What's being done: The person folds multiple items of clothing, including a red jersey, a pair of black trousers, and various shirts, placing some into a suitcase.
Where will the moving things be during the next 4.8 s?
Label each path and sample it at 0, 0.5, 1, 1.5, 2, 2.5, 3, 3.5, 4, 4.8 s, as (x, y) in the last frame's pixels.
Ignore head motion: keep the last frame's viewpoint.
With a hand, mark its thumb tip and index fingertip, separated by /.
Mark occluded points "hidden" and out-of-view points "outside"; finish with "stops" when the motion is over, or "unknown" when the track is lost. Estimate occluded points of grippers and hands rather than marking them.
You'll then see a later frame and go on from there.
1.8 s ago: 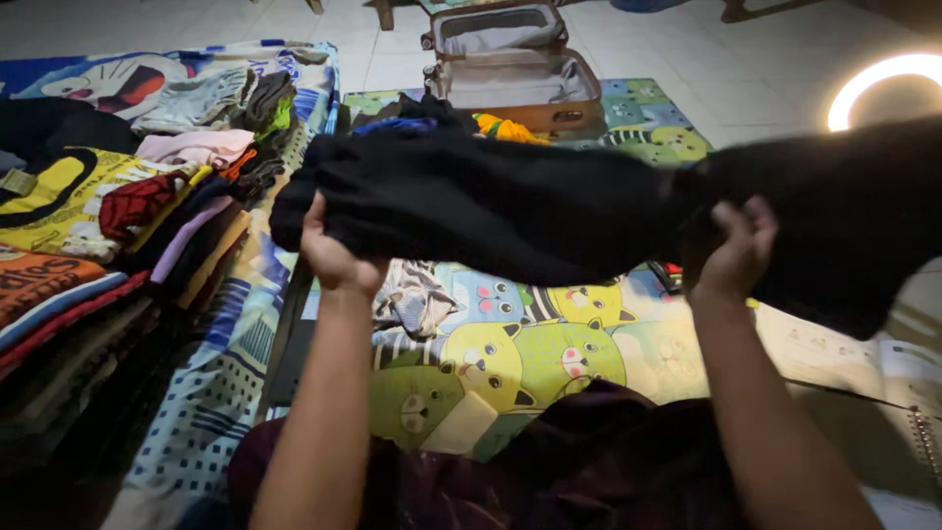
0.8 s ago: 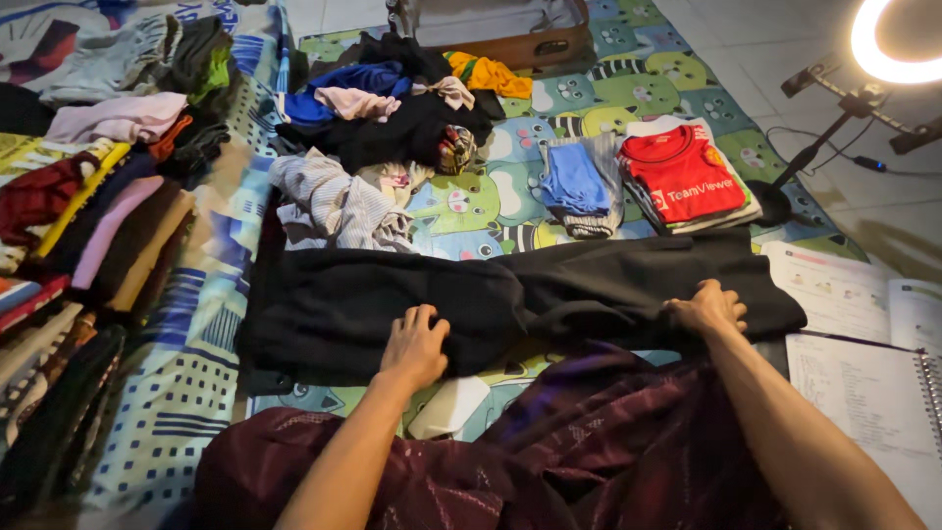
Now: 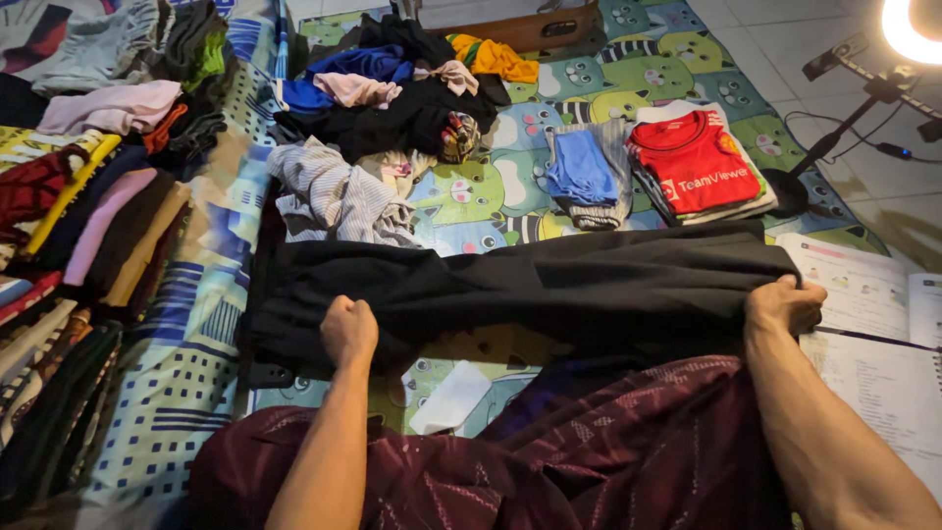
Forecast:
left hand: (358, 306)/(359, 313) (424, 325)/(414, 324) (424, 283)/(422, 236) (412, 229)/(394, 213) (456, 343)/(448, 298) (380, 280)/(385, 287) (425, 301)/(424, 288) (436, 319)/(438, 311) (426, 312)/(423, 322) (462, 360)/(447, 324)
right hand: (792, 274)/(809, 286) (822, 265)/(832, 288) (801, 266)/(806, 268) (869, 213)/(879, 221) (783, 282)/(794, 287) (858, 204)/(851, 212) (778, 286)/(787, 290) (798, 254)/(806, 274) (849, 232)/(847, 241) (786, 231)/(793, 239)

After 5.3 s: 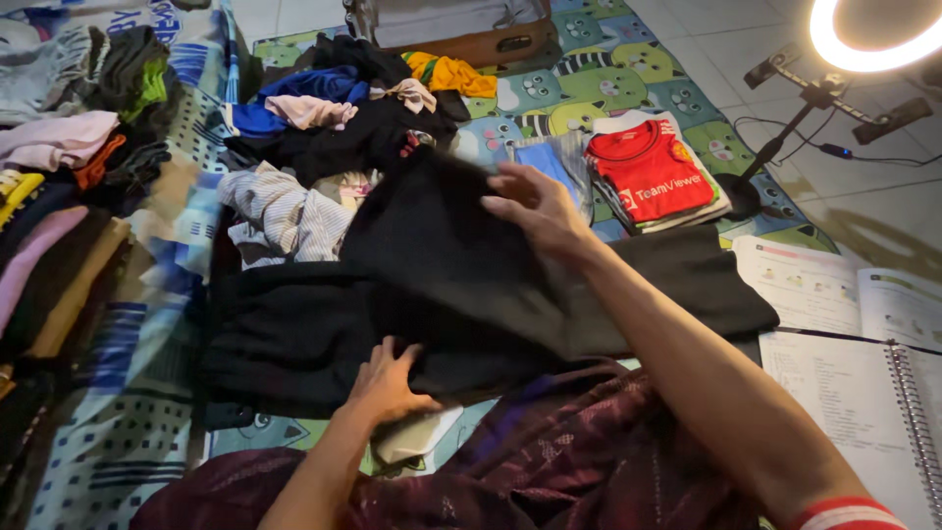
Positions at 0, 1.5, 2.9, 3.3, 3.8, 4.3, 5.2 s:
black trousers: (464, 302) (478, 320) (496, 327) (510, 317) (501, 317) (511, 313) (517, 305)
left hand: (433, 403)/(422, 343) (415, 317)/(410, 321) (395, 285)/(389, 254) (365, 241)/(362, 242) (423, 389)/(416, 346) (366, 328)/(356, 320) (389, 296)/(381, 293)
right hand: (493, 201)/(497, 174) (752, 283)/(776, 274) (770, 289)/(789, 298) (861, 234)/(860, 244) (772, 314)/(774, 317) (803, 278)/(817, 283) (822, 251)/(829, 253)

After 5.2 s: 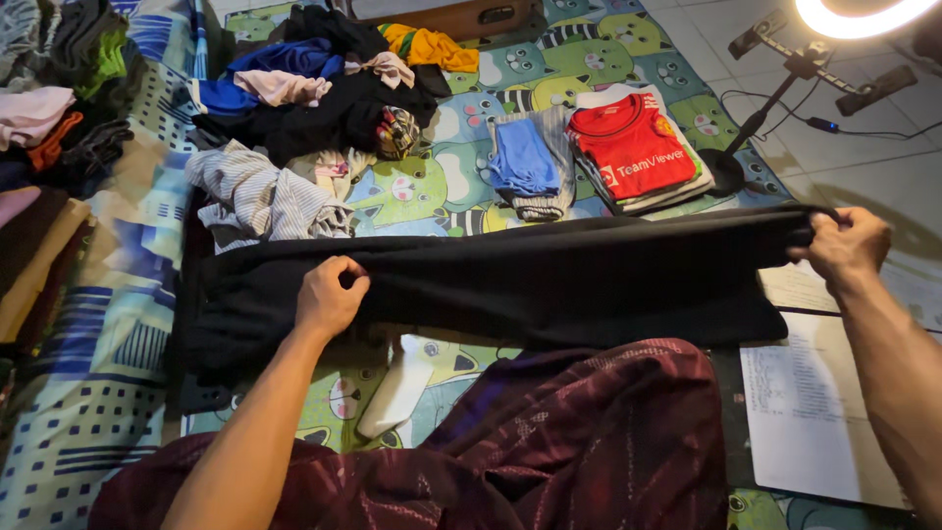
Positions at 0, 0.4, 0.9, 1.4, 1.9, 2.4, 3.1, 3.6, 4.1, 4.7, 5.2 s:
black trousers: (500, 283) (490, 287) (490, 284) (489, 284) (488, 285) (489, 283) (518, 213) (485, 303) stops
left hand: (367, 278)/(360, 276) (380, 342)/(370, 302) (346, 277)/(340, 274) (330, 267)/(326, 275) (335, 274)/(331, 280) (335, 274)/(331, 280) (273, 284)/(287, 288) (382, 319)/(373, 315) (398, 263)/(391, 232) (397, 263)/(393, 241) (396, 265)/(389, 246)
right hand: (811, 217)/(818, 219) (754, 287)/(769, 289) (751, 309)/(759, 303) (790, 237)/(796, 234) (743, 272)/(746, 278) (751, 286)/(743, 271) (879, 157)/(883, 154) (802, 269)/(809, 278) (705, 251)/(715, 217) (712, 243)/(714, 229) (730, 206)/(750, 200)

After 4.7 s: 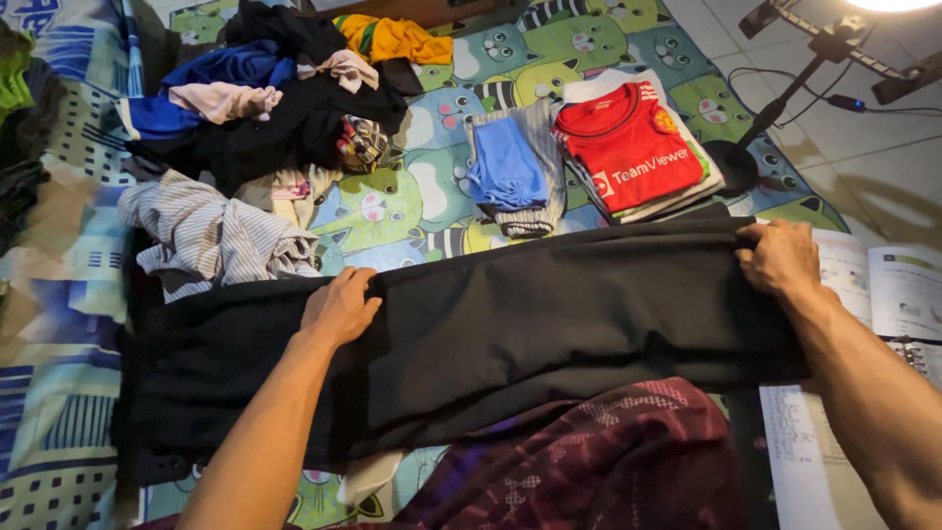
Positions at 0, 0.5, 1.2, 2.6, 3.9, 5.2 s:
black trousers: (471, 339) (474, 337) (466, 338) (473, 332) (377, 344) (389, 338)
left hand: (378, 300)/(372, 274) (376, 303)/(368, 281) (368, 308)/(372, 276) (452, 381)/(442, 325) (385, 368)/(343, 334) (458, 322)/(422, 276)
right hand: (740, 252)/(742, 234) (763, 211)/(786, 202) (726, 283)/(784, 281) (746, 288)/(782, 285) (567, 313)/(600, 290) (526, 274)/(553, 233)

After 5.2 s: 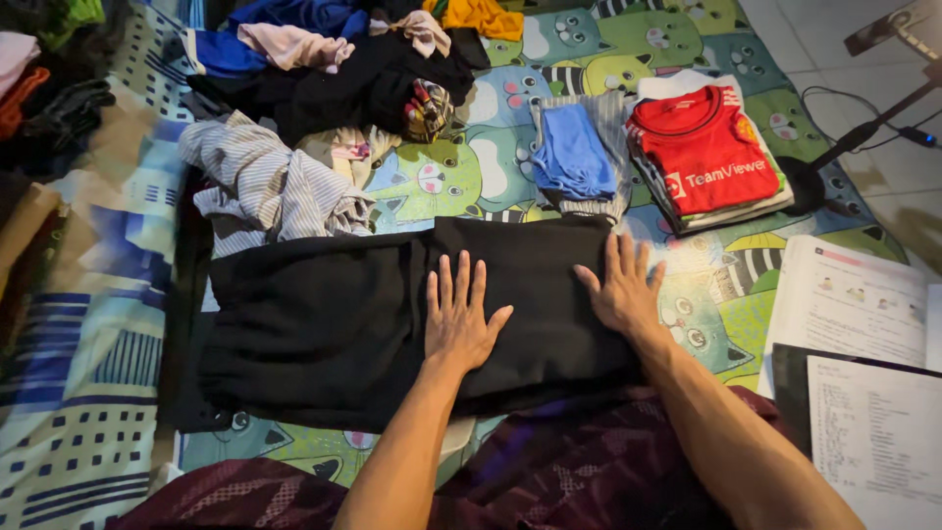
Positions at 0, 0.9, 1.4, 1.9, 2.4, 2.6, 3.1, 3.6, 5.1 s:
black trousers: (434, 317) (439, 330) (448, 327) (434, 335) (397, 341) (415, 333) (489, 333) (493, 323) (502, 324)
left hand: (509, 310)/(479, 259) (506, 381)/(461, 329) (464, 339)/(404, 318) (326, 313)/(315, 250) (278, 361)/(228, 332) (301, 355)/(251, 327) (448, 356)/(413, 290) (448, 331)/(418, 274) (511, 330)/(501, 316)
right hand: (577, 271)/(611, 233) (565, 329)/(601, 289) (567, 323)/(586, 299) (563, 326)/(576, 302) (534, 327)/(568, 303) (560, 316)/(574, 295) (567, 294)/(592, 263) (477, 297)/(484, 255) (542, 320)/(577, 280)

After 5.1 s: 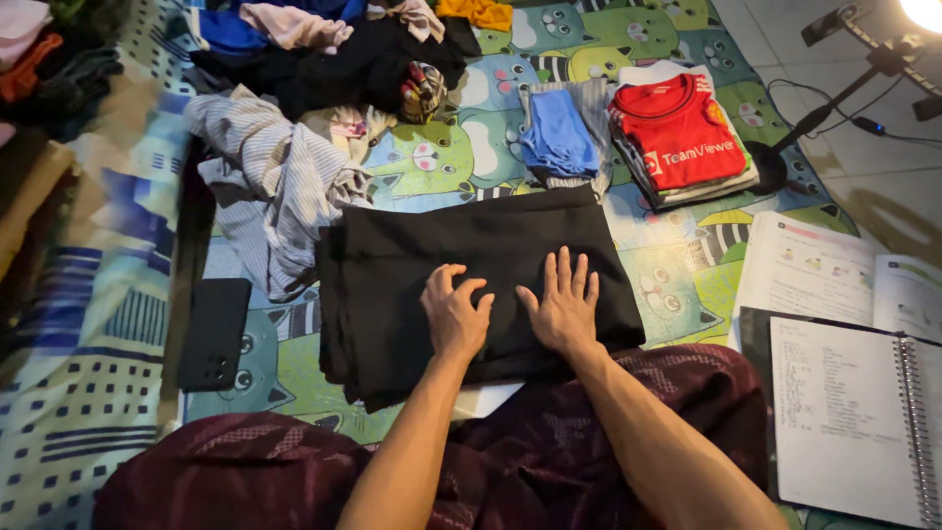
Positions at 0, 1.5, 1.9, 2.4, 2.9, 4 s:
left hand: (491, 299)/(482, 285) (469, 300)/(437, 240) (435, 256)/(420, 250) (434, 263)/(434, 243) (434, 260)/(421, 227) (454, 252)/(405, 207)
right hand: (520, 291)/(554, 255) (466, 301)/(472, 245) (474, 281)/(500, 225) stops

